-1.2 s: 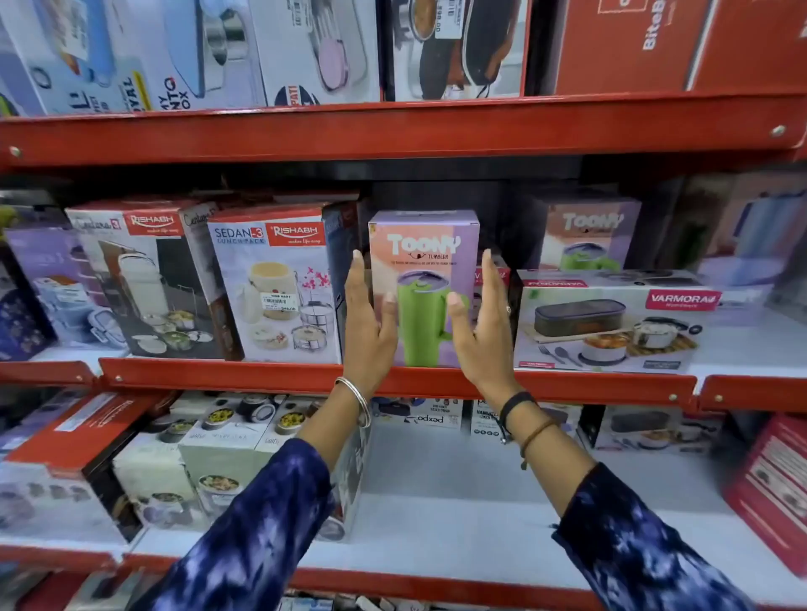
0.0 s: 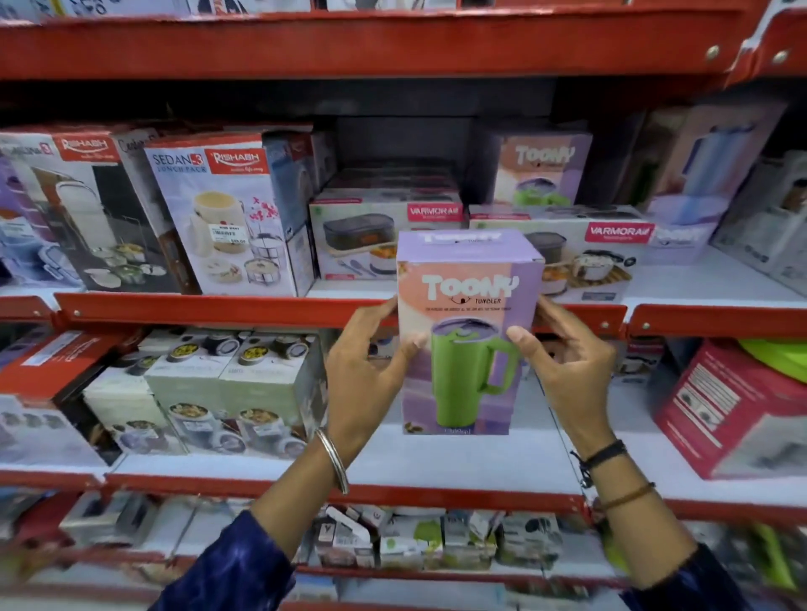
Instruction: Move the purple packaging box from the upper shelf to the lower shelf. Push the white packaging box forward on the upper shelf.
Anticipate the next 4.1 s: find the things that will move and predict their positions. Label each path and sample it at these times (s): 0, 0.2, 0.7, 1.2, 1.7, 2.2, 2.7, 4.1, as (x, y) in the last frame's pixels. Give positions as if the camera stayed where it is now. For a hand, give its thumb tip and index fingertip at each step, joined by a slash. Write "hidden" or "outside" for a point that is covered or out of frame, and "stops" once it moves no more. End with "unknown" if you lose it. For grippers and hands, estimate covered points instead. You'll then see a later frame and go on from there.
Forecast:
purple Toony tumbler box: (464, 338) (472, 386) (470, 407) (465, 412) stops
white Varmora lunch box carton: (570, 254) (570, 254) (570, 254) (570, 254) (554, 254) (549, 234) (505, 297) (383, 253)
left hand: (421, 334)/(399, 300) (439, 390)/(421, 358) (435, 420)/(433, 395) (433, 408)/(426, 381) (479, 268)/(460, 245) (451, 255)/(437, 230) (408, 313)/(393, 296) (372, 282)/(355, 249)
right hand: (512, 328)/(535, 292) (517, 389)/(532, 353) (503, 418)/(508, 400) (522, 398)/(533, 387) (629, 265)/(642, 257) (642, 257)/(653, 234) (593, 310)/(607, 292) (436, 273)/(460, 220)

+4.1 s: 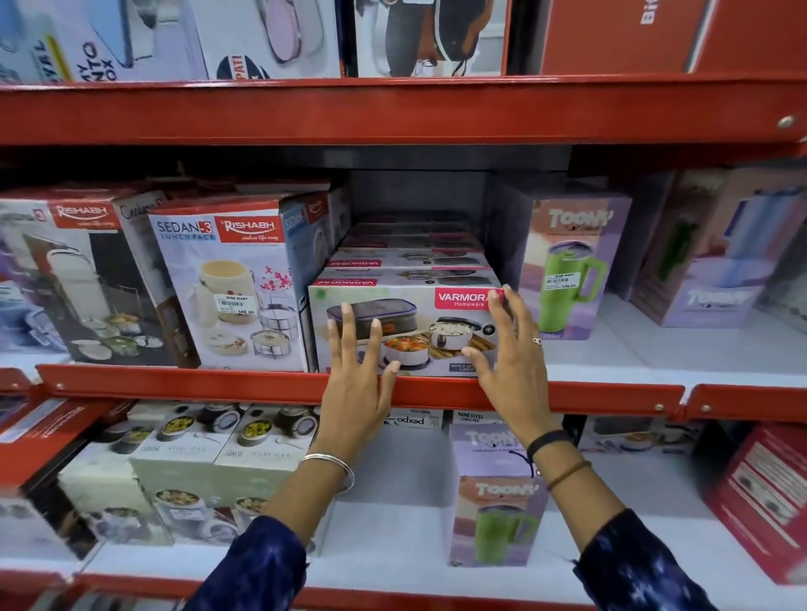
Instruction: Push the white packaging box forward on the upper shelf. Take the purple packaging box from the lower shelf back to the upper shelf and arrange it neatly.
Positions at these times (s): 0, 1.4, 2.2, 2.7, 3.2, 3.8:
purple Toony tumbler box: (496, 501) (511, 502) (538, 435) (613, 331) (600, 289) (588, 294)
left hand: (395, 359)/(375, 319) (464, 537)/(457, 511) (471, 425)/(468, 401) (549, 340)/(537, 303) (546, 308)/(534, 275) (533, 336)/(578, 281)
right hand: (466, 347)/(495, 290) (553, 544)/(550, 515) (608, 427)/(617, 397) (672, 351)/(705, 295) (644, 311)/(671, 269) (587, 339)/(626, 272)

